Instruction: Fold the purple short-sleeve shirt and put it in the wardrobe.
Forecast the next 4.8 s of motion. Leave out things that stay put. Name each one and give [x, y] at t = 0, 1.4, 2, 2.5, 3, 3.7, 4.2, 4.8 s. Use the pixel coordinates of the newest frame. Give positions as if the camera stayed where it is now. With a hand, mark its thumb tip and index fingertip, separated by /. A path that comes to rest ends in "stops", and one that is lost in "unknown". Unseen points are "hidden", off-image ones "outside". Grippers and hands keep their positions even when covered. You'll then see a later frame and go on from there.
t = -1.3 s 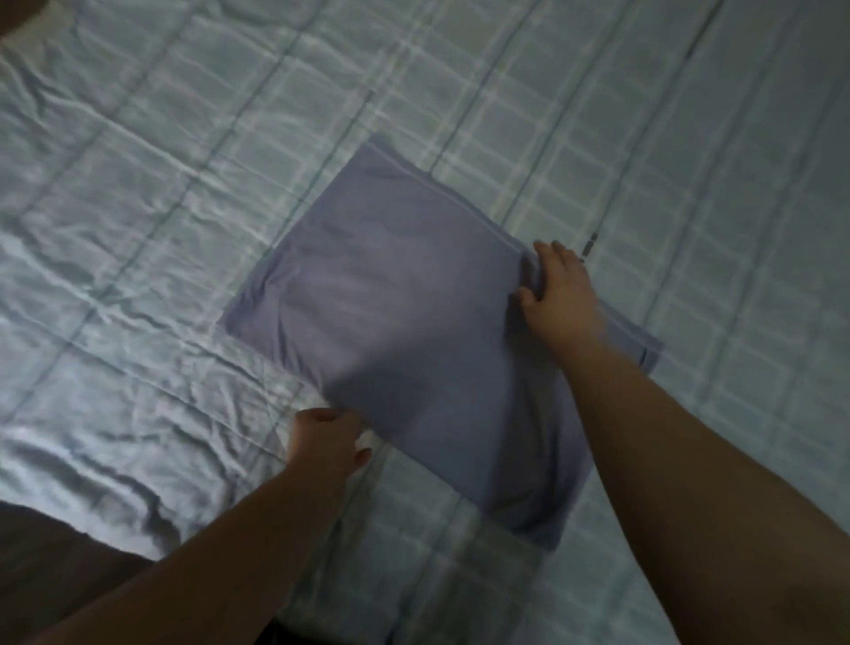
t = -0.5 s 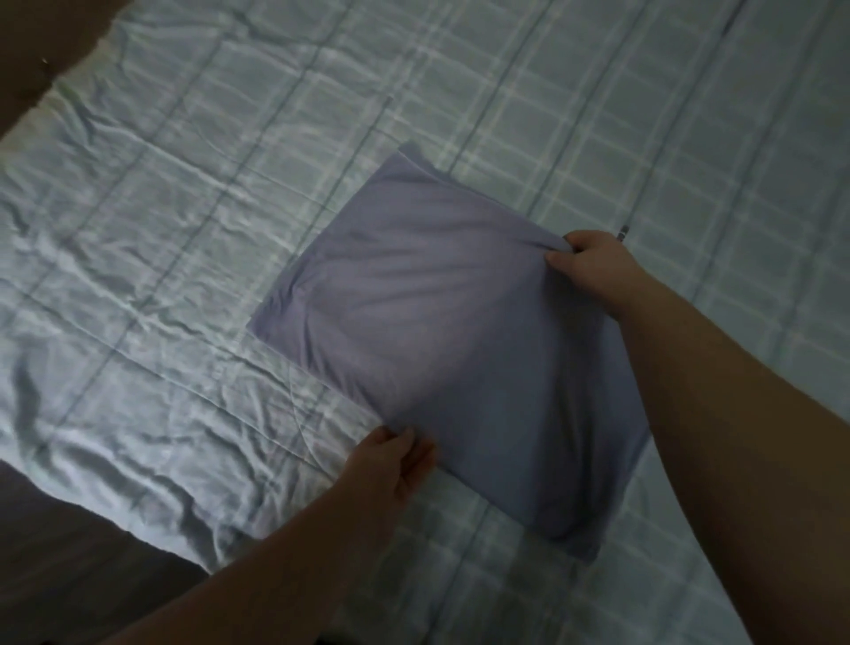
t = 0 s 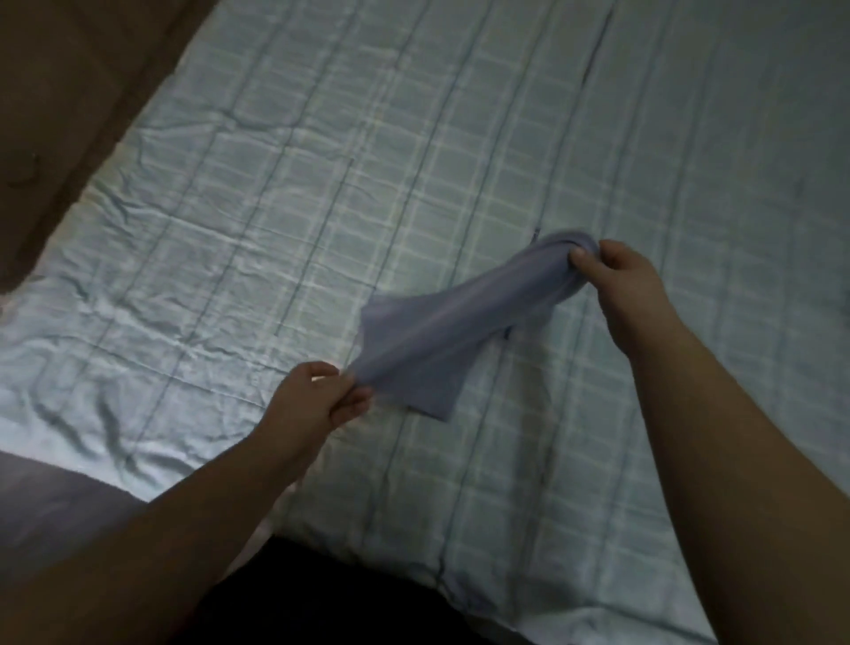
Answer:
purple short-sleeve shirt: [458, 326] [411, 396] [406, 409] [403, 409] [402, 404] [409, 405] stops
left hand: [350, 372]/[344, 370] [281, 425]/[284, 421] [263, 401]/[279, 395] [350, 318]/[355, 311] [354, 308]/[356, 303] [393, 343]/[404, 316] [365, 412]/[382, 381] [445, 400]/[455, 370]
right hand: [570, 246]/[569, 252] [450, 480]/[449, 496] [488, 509]/[484, 501] [494, 379]/[493, 373] [497, 373]/[499, 375] [461, 387]/[480, 361] [432, 447]/[452, 416] [466, 497]/[492, 476]

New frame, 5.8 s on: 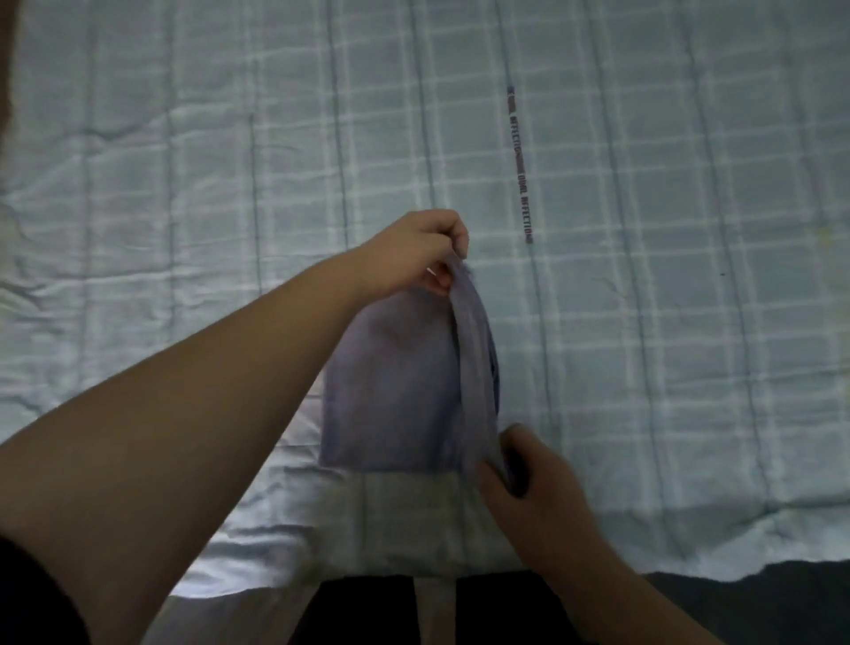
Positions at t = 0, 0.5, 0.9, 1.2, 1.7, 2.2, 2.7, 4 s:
purple short-sleeve shirt: [418, 372] [377, 366] [376, 364] [376, 364] [366, 372] [344, 369] hidden hidden
left hand: [440, 262]/[460, 259] [325, 293]/[348, 283] [333, 354]/[342, 305] [365, 421]/[363, 378] [365, 458]/[366, 470] [314, 463]/[316, 449] unknown
right hand: [475, 465]/[506, 475] [306, 459]/[320, 459] [383, 373]/[387, 331] [383, 346]/[388, 301] [375, 297]/[385, 269] [355, 297]/[351, 285] unknown

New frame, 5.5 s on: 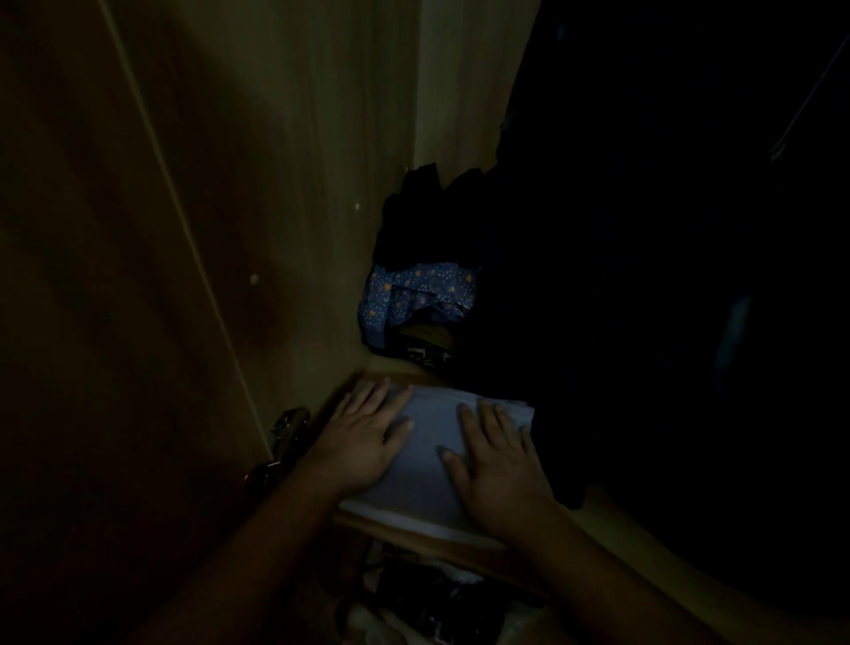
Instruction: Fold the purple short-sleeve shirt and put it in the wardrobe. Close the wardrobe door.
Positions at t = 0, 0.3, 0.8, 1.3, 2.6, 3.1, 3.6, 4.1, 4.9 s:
left wooden wardrobe door: [93, 359] [93, 359] [93, 359] [93, 359] [93, 359] [93, 359] [93, 359] [93, 359] outside
left hand: [410, 420]/[410, 382] [413, 419]/[413, 383] [468, 486]/[460, 422] outside unknown
right hand: [442, 451]/[462, 401] [455, 446]/[468, 411] [560, 535]/[572, 466] unknown

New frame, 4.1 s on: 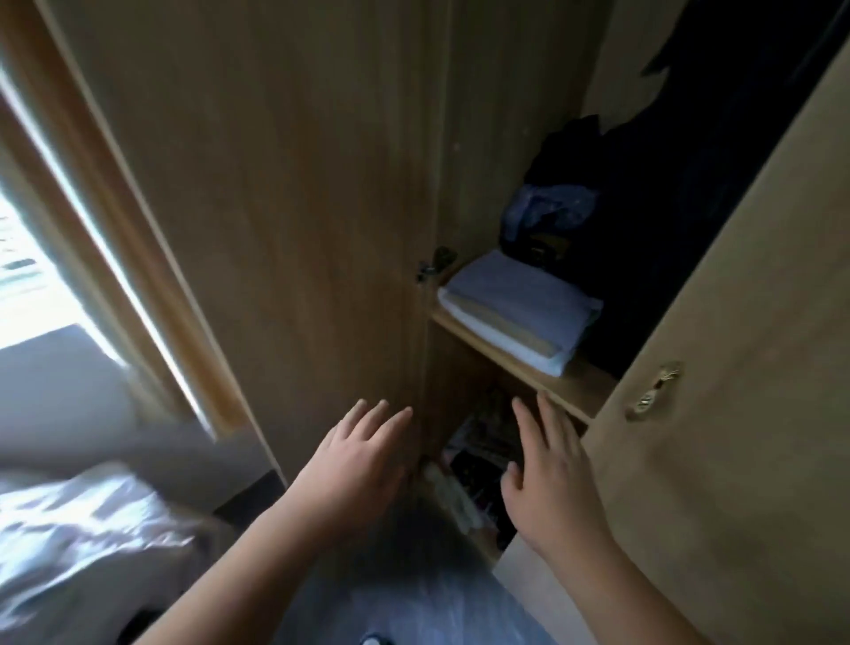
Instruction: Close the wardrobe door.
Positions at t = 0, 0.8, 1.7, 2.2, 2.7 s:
right wooden wardrobe door: [744, 399] [744, 399] [744, 399] outside [849, 335]
left wooden wardrobe door: [292, 213] [272, 169] [482, 245] [544, 200] [551, 210]
left hand: [402, 464]/[409, 402] [193, 356]/[176, 293] [439, 438]/[472, 377] [561, 440]/[582, 360] [598, 408]/[612, 338]
right hand: [512, 463]/[519, 399] [284, 425]/[295, 362] [487, 471]/[525, 413] [625, 429]/[670, 374] [615, 456]/[630, 389]

